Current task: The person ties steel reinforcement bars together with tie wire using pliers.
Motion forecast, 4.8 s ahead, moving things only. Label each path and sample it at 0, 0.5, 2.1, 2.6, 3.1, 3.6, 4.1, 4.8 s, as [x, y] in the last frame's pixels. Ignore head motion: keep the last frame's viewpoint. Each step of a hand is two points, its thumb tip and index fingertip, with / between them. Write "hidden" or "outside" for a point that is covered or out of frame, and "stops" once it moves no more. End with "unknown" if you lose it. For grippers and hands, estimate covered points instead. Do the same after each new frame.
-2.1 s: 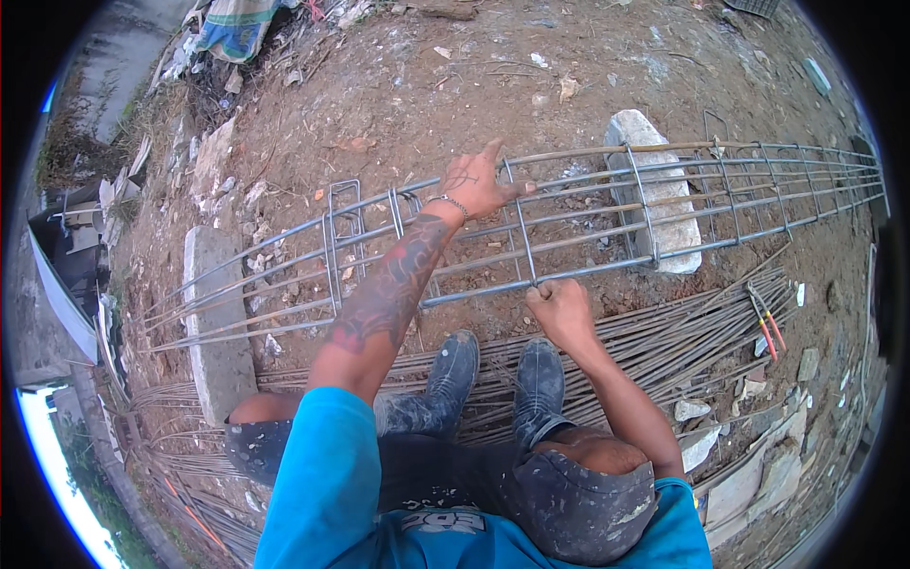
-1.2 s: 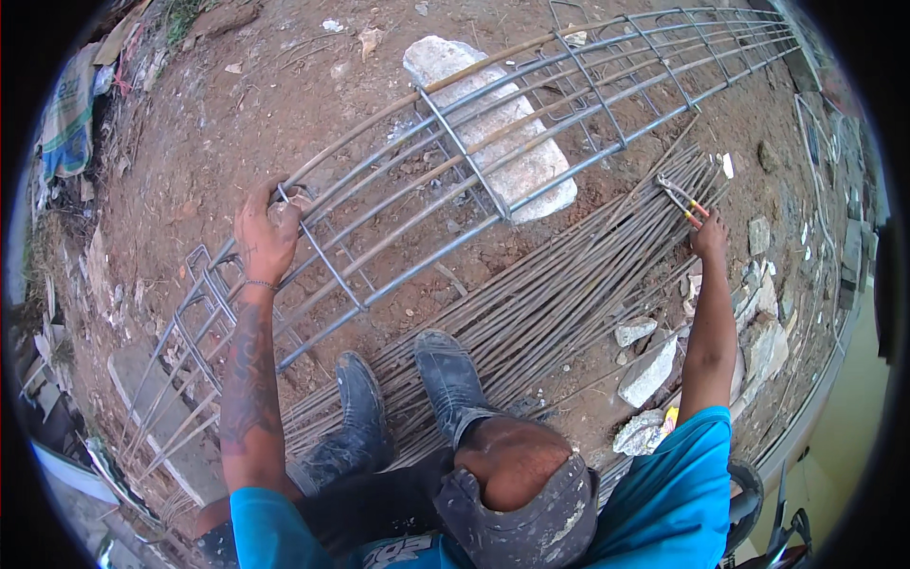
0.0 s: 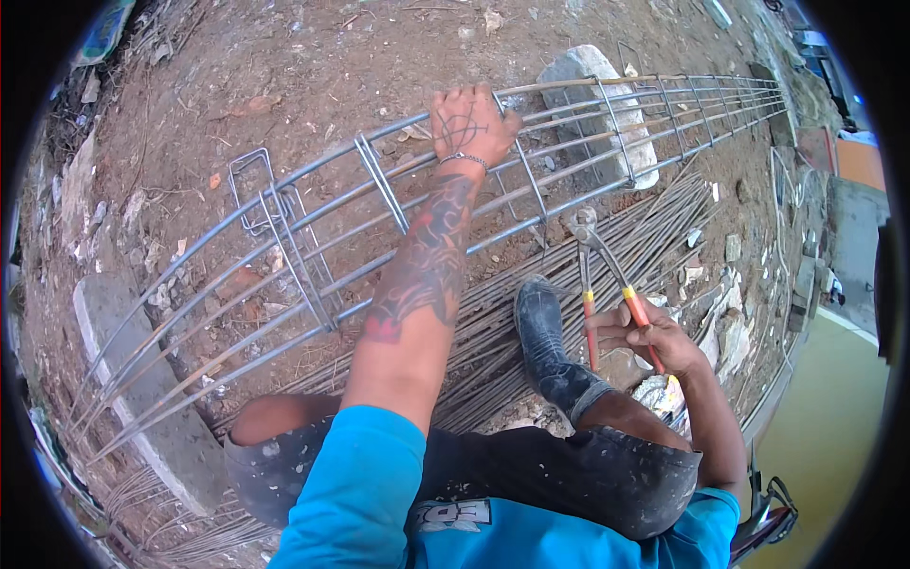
pliers with orange-red handles: [609, 289] [590, 272] [600, 258] [613, 267] [621, 271] [609, 284] [607, 287] [603, 292]
left hand: [512, 115]/[486, 94] [515, 116]/[492, 98] [510, 116]/[482, 95] [626, 267]/[623, 247] [621, 283]/[621, 261] [613, 282]/[608, 270] [681, 309]/[692, 246] [601, 282]/[619, 201]
right hand: [631, 342]/[620, 317] [608, 330]/[589, 301] [625, 296]/[629, 291] [629, 284]/[641, 261] [630, 305]/[635, 293] [615, 326]/[615, 322] [624, 314]/[622, 291] [604, 322]/[599, 320]

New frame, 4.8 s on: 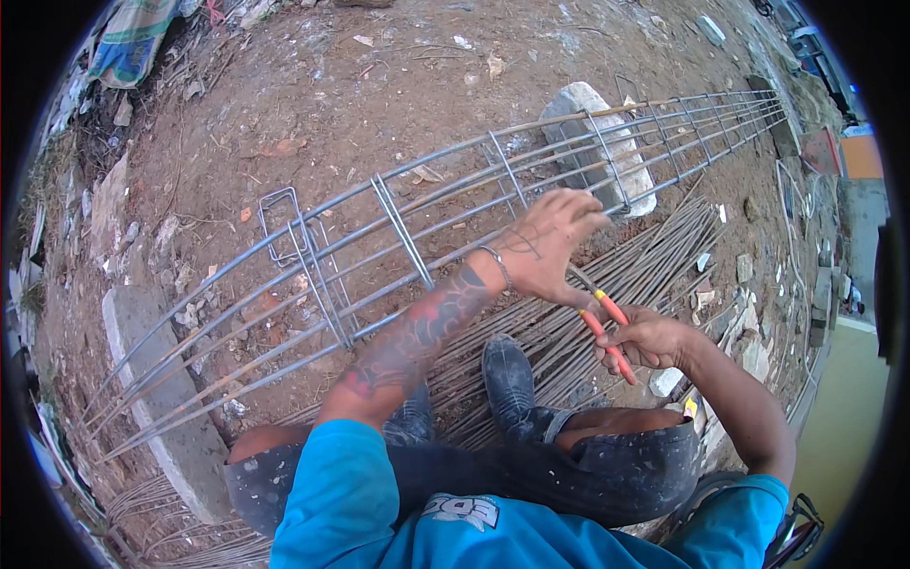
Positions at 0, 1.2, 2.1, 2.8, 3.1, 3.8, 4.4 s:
pliers with orange-red handles: [600, 310] [594, 284] [594, 310] [590, 276] [596, 302] [593, 310] [580, 312]
left hand: [595, 300]/[607, 220] [611, 292]/[605, 275] [607, 319]/[606, 305] [626, 318]/[629, 286] [609, 304]/[608, 300] [580, 305]/[567, 252] [536, 297]/[529, 303]
right hand: [602, 338]/[598, 337] [618, 290]/[625, 290] [611, 340]/[618, 325] [637, 329]/[639, 308] [616, 348]/[631, 321] [584, 347]/[581, 354] [592, 348]/[596, 338]

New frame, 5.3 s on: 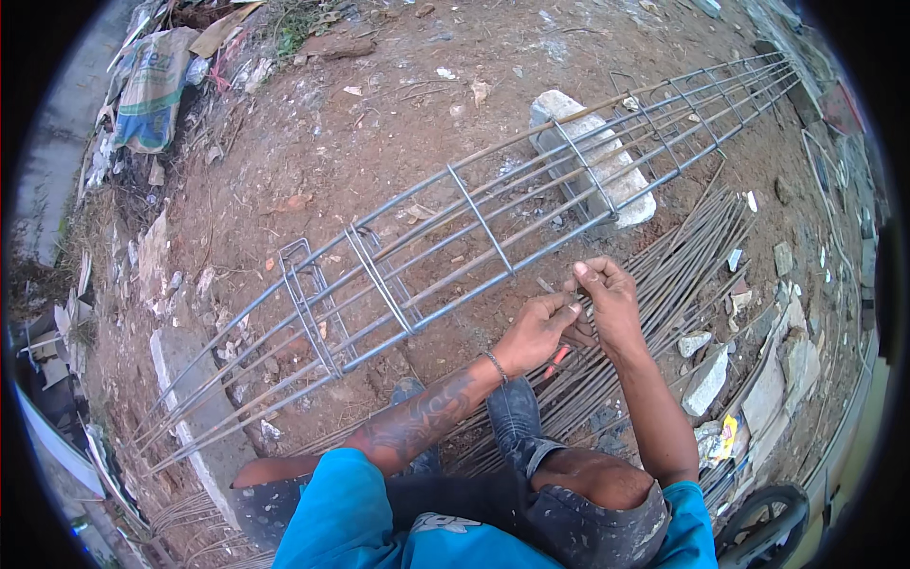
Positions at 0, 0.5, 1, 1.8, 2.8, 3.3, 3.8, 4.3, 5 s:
thin tie wire: [574, 289] [554, 253] [523, 213] [513, 231] [495, 228] [486, 217] stops
left hand: [575, 302]/[584, 314] [480, 198]/[483, 190] [489, 218]/[492, 209] [477, 209]/[485, 201] [485, 206]/[470, 200] [479, 206]/[475, 203] [478, 203]/[472, 201] [477, 214]/[475, 208] [478, 222]/[465, 224]
right hand: [580, 263]/[578, 270] [559, 248]/[571, 260] [537, 229]/[540, 226] [524, 239]/[520, 239] [507, 235]/[502, 225] [499, 232]/[503, 232] [495, 237]/[495, 233] [490, 235]/[490, 231] [495, 233]/[481, 225]

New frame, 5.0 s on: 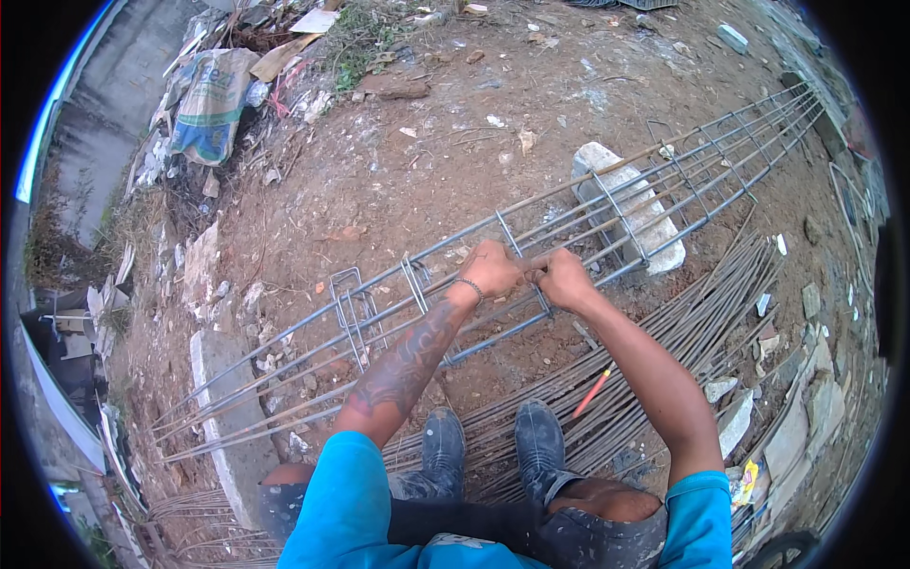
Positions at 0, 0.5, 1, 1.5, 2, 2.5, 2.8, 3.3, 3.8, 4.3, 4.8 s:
left hand: [523, 267]/[512, 268] [523, 266]/[530, 259] [525, 251]/[518, 246] [519, 282]/[528, 273] [499, 308]/[522, 277] [516, 271]/[503, 269] [520, 275]/[502, 278] [491, 273]/[490, 273] [508, 269]/[513, 239] [511, 281]/[511, 275] [505, 276]/[516, 279]
right hand: [539, 279]/[526, 270] [547, 277]/[538, 276] [546, 278]/[538, 277] [537, 276]/[533, 271] [530, 273]/[535, 275] [527, 269]/[539, 277] [528, 270]/[536, 276] [529, 270]/[534, 275] [527, 271]/[532, 275] [531, 269]/[536, 276] [538, 268]/[548, 281]

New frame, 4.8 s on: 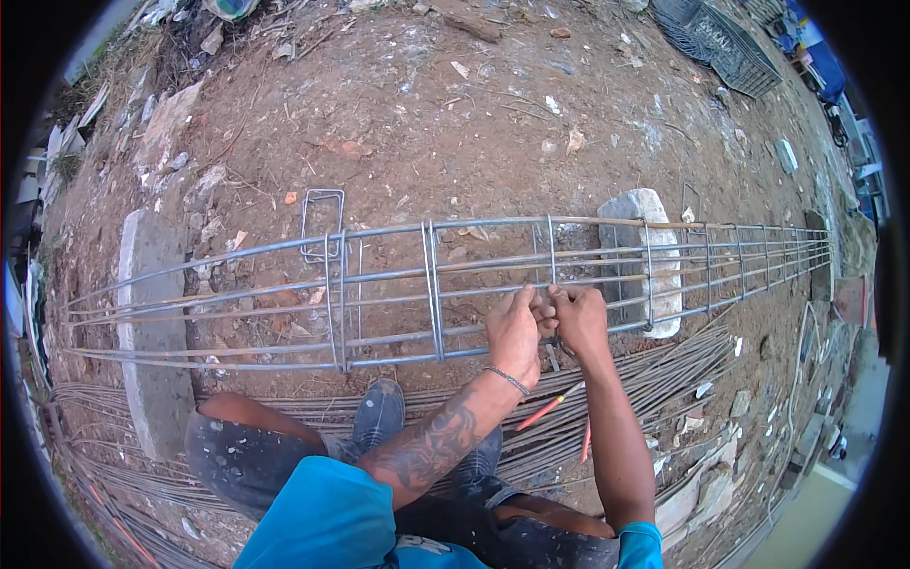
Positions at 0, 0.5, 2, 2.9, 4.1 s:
thin tie wire: [547, 294] [558, 298] [547, 286] [540, 274] [542, 277]
left hand: [529, 287]/[537, 294] [529, 282]/[557, 294] [551, 310]/[555, 285] [533, 274]/[530, 262] [530, 271]/[534, 253]
right hand: [555, 288]/[555, 302] [565, 298]/[559, 299] [548, 270]/[556, 276] [549, 276]/[554, 274] [552, 288]/[561, 274]

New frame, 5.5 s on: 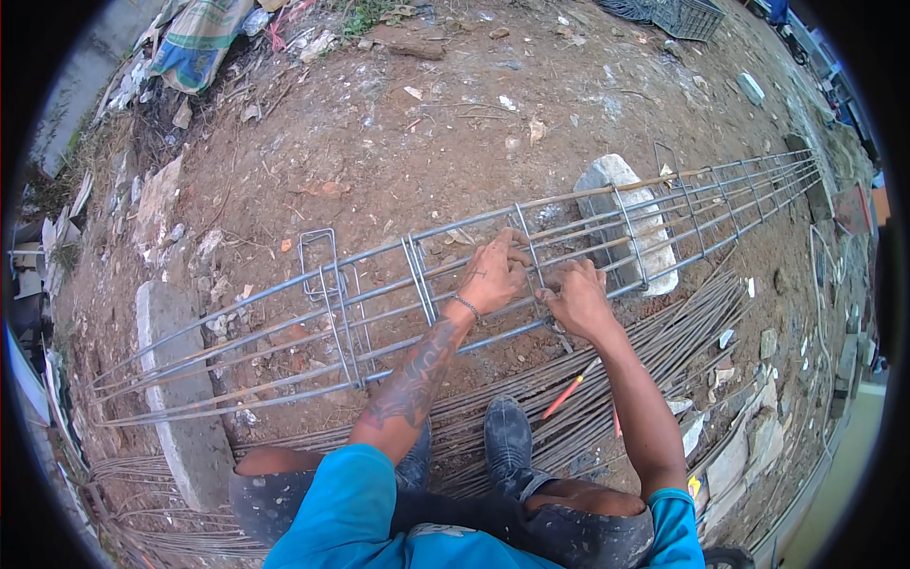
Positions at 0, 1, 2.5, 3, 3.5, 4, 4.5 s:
thin tie wire: [535, 270] [548, 269] [541, 259] [523, 254] [526, 268] [509, 263] [522, 260]
left hand: [516, 271]/[521, 243] [524, 280]/[531, 261] [527, 258]/[520, 254] [521, 261]/[512, 254] [524, 270]/[520, 264] stops
right hand: [542, 295]/[553, 287] [573, 281]/[573, 280] [550, 292]/[568, 275] [538, 281]/[545, 264] [544, 276]/[548, 270] [585, 385]/[625, 387] [571, 403]/[593, 398]

